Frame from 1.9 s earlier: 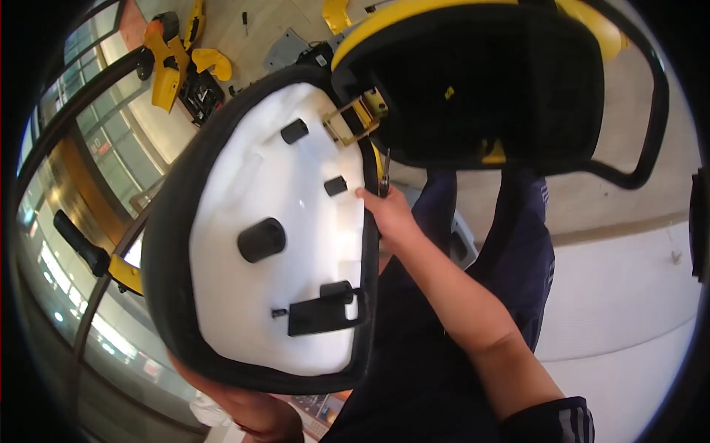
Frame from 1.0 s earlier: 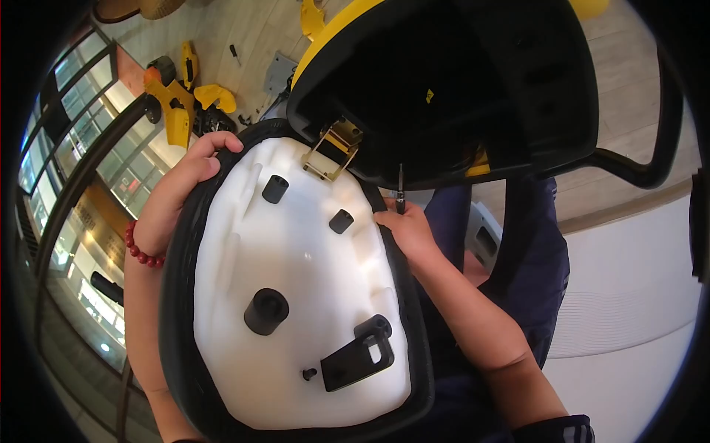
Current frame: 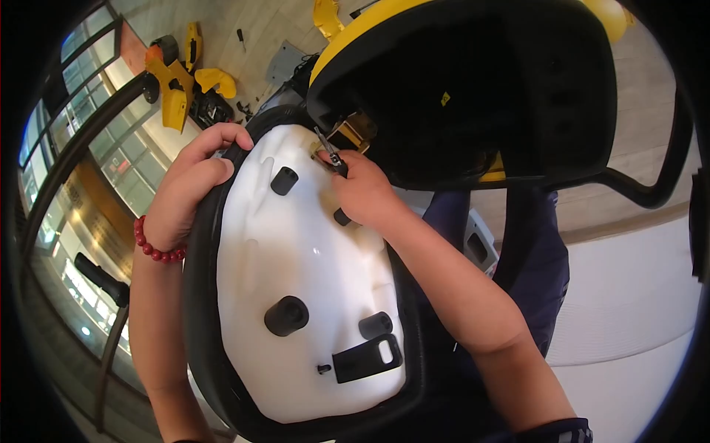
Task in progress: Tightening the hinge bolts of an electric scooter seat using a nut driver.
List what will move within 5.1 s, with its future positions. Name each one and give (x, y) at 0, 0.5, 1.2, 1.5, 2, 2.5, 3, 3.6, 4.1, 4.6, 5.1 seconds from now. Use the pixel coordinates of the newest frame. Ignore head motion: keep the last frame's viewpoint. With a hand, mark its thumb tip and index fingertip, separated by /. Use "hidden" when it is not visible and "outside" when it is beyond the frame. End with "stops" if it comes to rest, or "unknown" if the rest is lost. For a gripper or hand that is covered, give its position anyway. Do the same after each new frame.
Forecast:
black scooter seat with white underside: (302, 275) (299, 276) (285, 268) (273, 257) (268, 249) (265, 250) (264, 265) (271, 260) (269, 255) (272, 263) (272, 264)
ratchet wrench with bit: (336, 161) (330, 173) (325, 173) (322, 169) (326, 167) (328, 183) (324, 166) (373, 202) (387, 191) (436, 182) (501, 203)
left hand: (228, 166)/(249, 147) (223, 163)/(244, 148) (223, 168)/(242, 152) (215, 180)/(237, 156) (211, 185)/(236, 161) (207, 201)/(232, 147) (219, 185)/(256, 142) (223, 176)/(254, 140) (224, 168)/(251, 136) (227, 176)/(244, 142) (224, 173)/(238, 145)
right hand: (339, 175)/(327, 158) (342, 185)/(321, 155) (331, 186)/(320, 152) (325, 181)/(323, 153) (333, 180)/(323, 151) (337, 192)/(325, 158) (334, 182)/(322, 146) (367, 207)/(355, 184) (379, 202)/(373, 192) (418, 193)/(410, 185) (479, 215)/(471, 204)

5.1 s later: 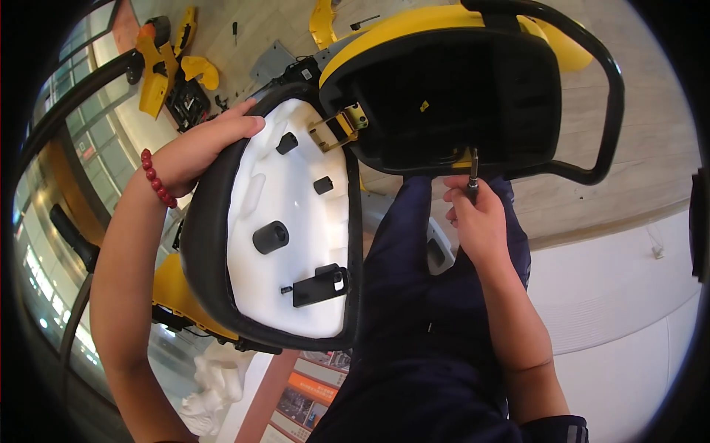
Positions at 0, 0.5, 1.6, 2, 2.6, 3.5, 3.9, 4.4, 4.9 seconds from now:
black scooter seat with white underside: (277, 219) (284, 221) (291, 227) stops
ratchet wrench with bit: (473, 184) (517, 194) (658, 204) (671, 237) hidden (675, 172) (674, 179) (645, 199) (622, 251)
left hand: (262, 121)/(257, 112) (243, 124)/(250, 117) (428, 363)/(430, 354) (486, 322)/(483, 313) (539, 289)/(545, 289) (530, 295)/(530, 288) (528, 293)/(528, 285) (532, 300)/(531, 294) (491, 277)/(493, 274)
right hand: (455, 192)/(448, 185) (496, 203)/(487, 194) (644, 212)/(635, 198) (662, 238)/(656, 226) (688, 195)/(676, 178) (671, 192)/(667, 186) (668, 200)/(665, 195) (644, 219)/(647, 210) (619, 262)/(626, 255)

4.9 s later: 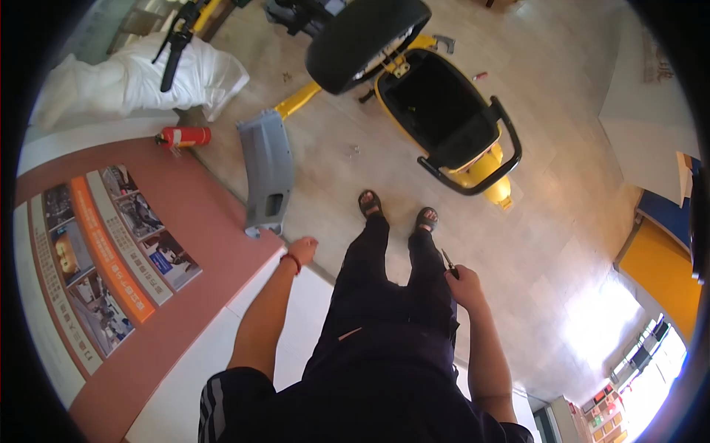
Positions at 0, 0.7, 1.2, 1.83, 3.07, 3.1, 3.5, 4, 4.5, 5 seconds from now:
ratchet wrench with bit: (453, 269) (408, 208) (411, 192) (409, 169) (485, 313) (485, 320) (484, 351) (555, 307) (612, 194) (627, 93)
small metal nut: hidden (348, 155) (350, 152) hidden (449, 295) (453, 301) (561, 319) (598, 246) (624, 156) hidden
left hand: (316, 244)/(316, 246) (346, 162)/(344, 159) (350, 160)/(347, 157) (358, 155)/(357, 154) (427, 290)/(429, 287) (446, 303)/(448, 299) (564, 311)/(561, 316) (605, 235)/(608, 237) (624, 151)/(627, 151) (608, 62)/(609, 62)
right hand: (448, 272)/(452, 277) (411, 210)/(413, 210) (412, 194)/(412, 192) (407, 172)/(410, 173) (475, 313)/(475, 315) (477, 323)/(476, 327) (478, 350)/(479, 351) (550, 305)/(551, 309) (585, 259)/(584, 261) (625, 94)/(626, 95)

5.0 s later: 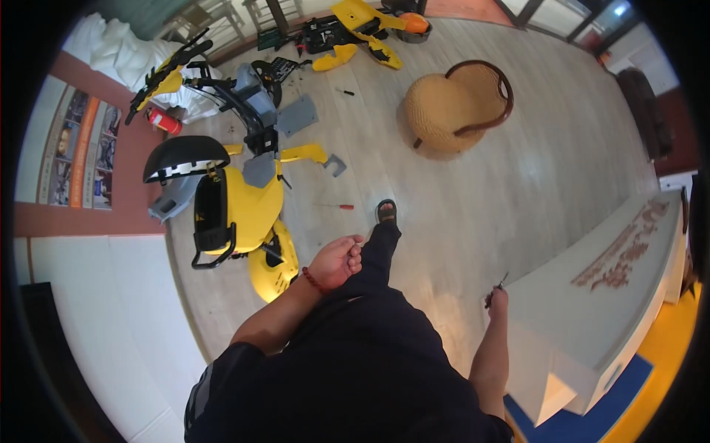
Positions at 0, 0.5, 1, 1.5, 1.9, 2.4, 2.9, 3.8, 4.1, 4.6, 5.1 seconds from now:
ratchet wrench with bit: (498, 288) (467, 164) (448, 115) (448, 114) (371, 116) (358, 122) (362, 122) (421, 100) (453, 111) (438, 101) (438, 101)
black-handled nut driver: (346, 92) (346, 92) (346, 92) (346, 92) (346, 92) (346, 92) (354, 99) (416, 102) (441, 104) (428, 98) (332, 168)
left hand: (352, 239)/(359, 240) (347, 110)/(353, 109) (344, 114)/(346, 117) (362, 133)/(361, 134) (364, 130)/(364, 130) (355, 124)/(354, 122) (353, 123)/(353, 123) (381, 138)/(380, 140) (398, 155)/(397, 157) (373, 162)/(377, 167) (342, 243)/(343, 238)
right hand: (494, 288)/(492, 290) (463, 163)/(463, 167) (444, 114)/(448, 118) (442, 114)/(446, 116) (371, 116)/(374, 116) (359, 122)/(362, 120) (360, 106)/(363, 104) (414, 100)/(419, 104) (448, 117)/(454, 121) (435, 109)/(441, 110) (350, 175)/(352, 171)

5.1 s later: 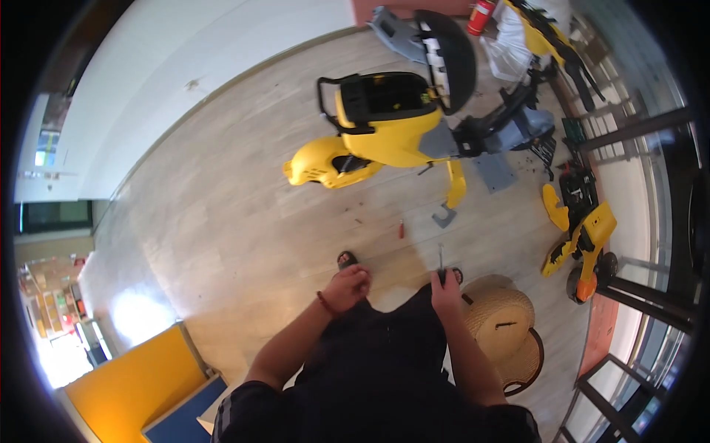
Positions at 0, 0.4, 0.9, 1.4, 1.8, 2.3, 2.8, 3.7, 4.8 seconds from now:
black-handled nut driver: (442, 267) (257, 210) (178, 137) (168, 98) (170, 70) (224, 17) outside outside outside
small metal nut: hidden (213, 239) (162, 146) (161, 97) (171, 70) (221, 31) outside outside outside
left hand: (362, 273)/(367, 273) (205, 236)/(213, 235) (157, 148)/(163, 145) (158, 99)/(163, 93) (169, 71)/(172, 66) (222, 29)/(223, 28) outside outside outside
right hand: (433, 274)/(437, 274) (281, 228)/(280, 218) (206, 151)/(203, 146) (187, 113)/(189, 107) (182, 91)/(185, 87) (227, 38)/(232, 39) (254, 9)/(261, 11) (252, 1)/(263, 3) (275, 3)/(286, 6)

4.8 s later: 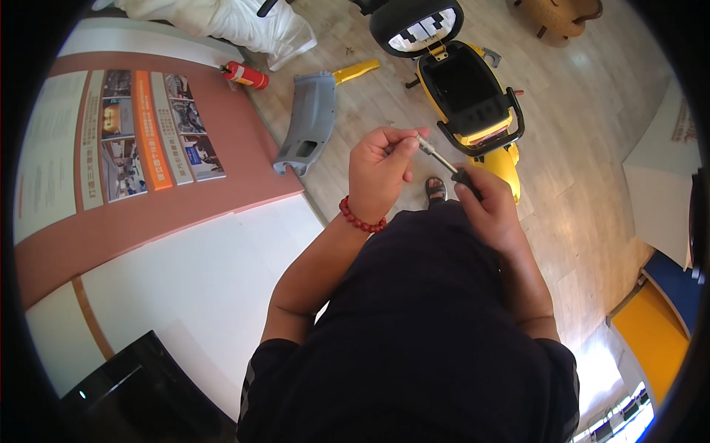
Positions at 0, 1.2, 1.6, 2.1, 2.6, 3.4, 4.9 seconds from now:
black-handled nut driver: (450, 167) (445, 87) (437, 67) (437, 61) (437, 57) stops
small metal nut: (419, 140) (435, 65) (428, 49) (429, 44) (426, 38) hidden hidden
left hand: (410, 140)/(414, 139) (431, 64)/(433, 63) (427, 49)/(427, 48) (429, 48)/(430, 44) (427, 47)/(429, 42) (430, 45)/(432, 47) (443, 56)/(441, 62)
right hand: (457, 190)/(455, 172) (446, 97)/(451, 95) (438, 75)/(442, 73) (438, 69)/(442, 67) (439, 64)/(443, 62) (439, 61)/(439, 64) (449, 61)/(442, 66)

